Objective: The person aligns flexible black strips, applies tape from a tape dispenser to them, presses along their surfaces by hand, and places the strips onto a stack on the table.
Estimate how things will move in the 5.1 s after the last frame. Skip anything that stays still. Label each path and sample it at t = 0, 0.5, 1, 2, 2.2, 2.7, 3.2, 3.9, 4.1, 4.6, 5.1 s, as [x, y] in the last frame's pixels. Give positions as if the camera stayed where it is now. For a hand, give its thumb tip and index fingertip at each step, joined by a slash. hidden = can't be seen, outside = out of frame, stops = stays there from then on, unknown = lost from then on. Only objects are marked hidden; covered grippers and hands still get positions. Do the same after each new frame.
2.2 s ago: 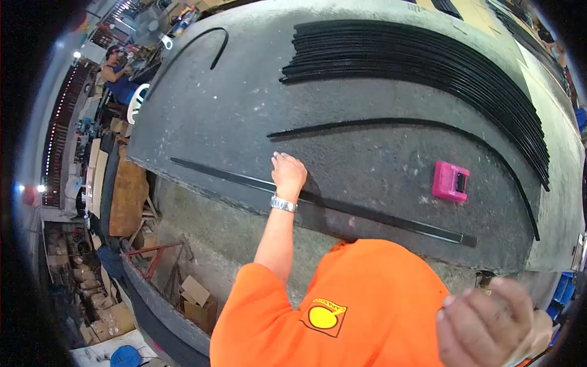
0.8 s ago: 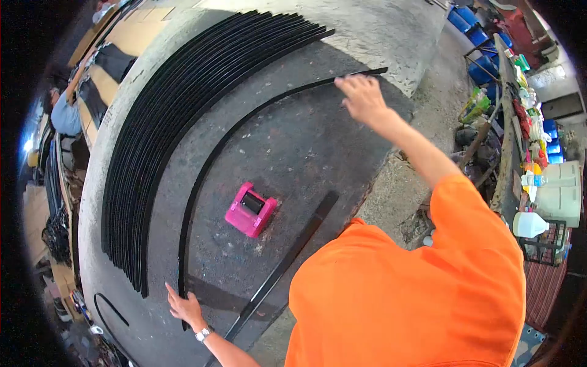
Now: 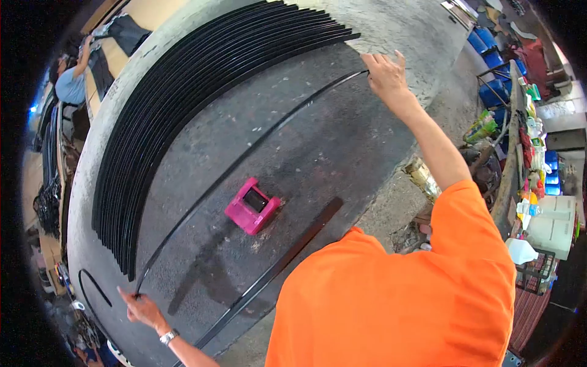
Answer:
curved black strip: [237, 163] [247, 179] [241, 175] [196, 129] [199, 123] [213, 111] [221, 100] [220, 97] [207, 107] [162, 157] [146, 193]
left hand: [137, 298]/[117, 287] [138, 312]/[123, 317] [146, 303]/[130, 294] [139, 257]/[125, 243] [138, 254]/[125, 240] [142, 252]/[126, 238] [163, 254]/[150, 251] [167, 261]/[157, 258] [171, 259]/[162, 255] [172, 261]/[162, 258] [146, 285]/[129, 283]
right hand: [375, 70]/[365, 57] [415, 60]/[413, 42] [399, 61]/[387, 42] [314, 56]/[301, 40] [314, 56]/[298, 41] [316, 48]/[302, 35] [335, 60]/[340, 52] [361, 43]/[356, 32] [356, 42]/[359, 24] [356, 101]/[358, 87] [276, 221]/[260, 208]

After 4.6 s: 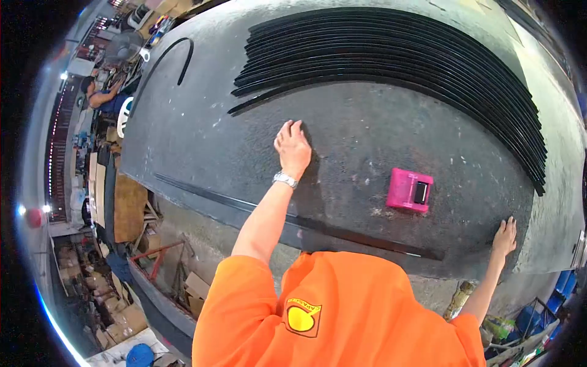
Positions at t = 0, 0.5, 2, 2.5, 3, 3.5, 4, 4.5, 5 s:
curved black strip: [402, 82] [373, 80] [413, 79] stops
left hand: [301, 134]/[298, 122] [248, 115]/[238, 95] [260, 151]/[257, 133] [259, 154]/[256, 132] [259, 155]/[257, 133] [253, 168]/[249, 144] [249, 180]/[245, 154] [247, 186]/[244, 157] [247, 185]/[244, 156]
right hand: [503, 221]/[512, 216] [422, 225]/[432, 208] [146, 283]/[148, 278] [283, 204]/[289, 186] [288, 206]/[293, 191] [290, 208]/[293, 191] [291, 207]/[293, 191] [293, 214]/[298, 201] [382, 254]/[405, 250]

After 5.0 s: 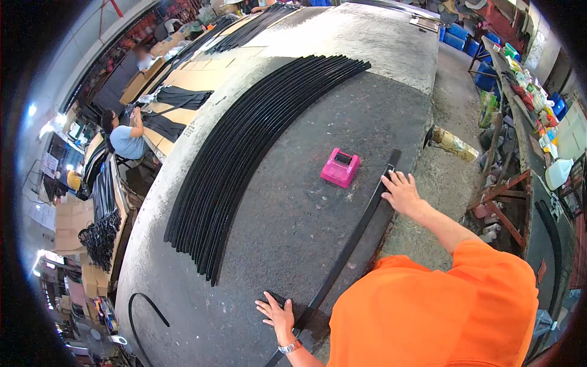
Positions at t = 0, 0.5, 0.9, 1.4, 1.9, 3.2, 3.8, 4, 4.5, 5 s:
left hand: [290, 303]/[263, 293] [295, 299]/[273, 292] [336, 265]/[311, 268] [327, 262]/[310, 268] stops
right hand: [383, 197]/[383, 178] [386, 197]/[385, 179] [398, 173]/[395, 154] [405, 166]/[402, 149] [406, 152]/[402, 137] stops

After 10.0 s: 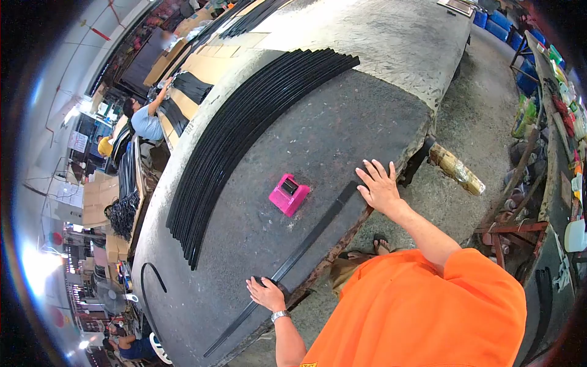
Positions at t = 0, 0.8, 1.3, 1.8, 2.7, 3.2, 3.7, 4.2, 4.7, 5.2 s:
right hand: [361, 188]/[360, 170] [360, 188]/[360, 170] [361, 188]/[359, 170] [360, 188]/[358, 170] [361, 187]/[358, 170] [360, 188]/[357, 170] [358, 187]/[348, 174] stops

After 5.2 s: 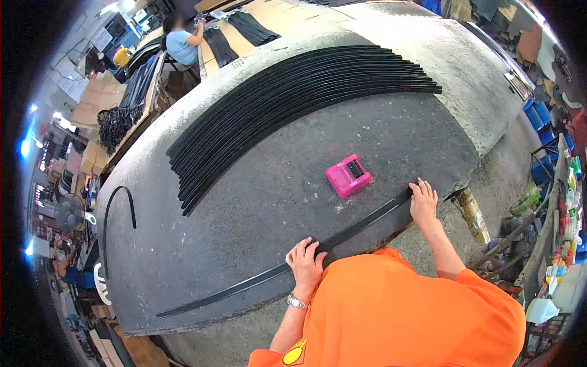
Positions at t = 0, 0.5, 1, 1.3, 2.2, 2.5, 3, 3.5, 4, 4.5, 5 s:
flat black strip: [299, 261] [275, 259] [270, 262] [271, 256] [272, 269] [269, 269] [268, 266] [270, 267] [280, 259] [273, 266] [246, 279]
left hand: [323, 255]/[315, 244] [289, 261]/[278, 250] [324, 232]/[318, 213] [322, 231]/[315, 213] [322, 229]/[320, 216] [323, 230]/[321, 218] [331, 224]/[323, 204] [335, 224]/[328, 205] [340, 225]/[334, 207] [343, 228]/[339, 210] [348, 237]/[342, 218]
right hand: [414, 199]/[412, 184] [371, 219]/[368, 205] [347, 216]/[343, 189] [342, 215]/[336, 191] [346, 207]/[340, 198] [346, 207]/[341, 199] [344, 210]/[339, 194] [347, 212]/[346, 193] [356, 211]/[353, 193] [367, 209]/[362, 196] [362, 212]/[356, 205]

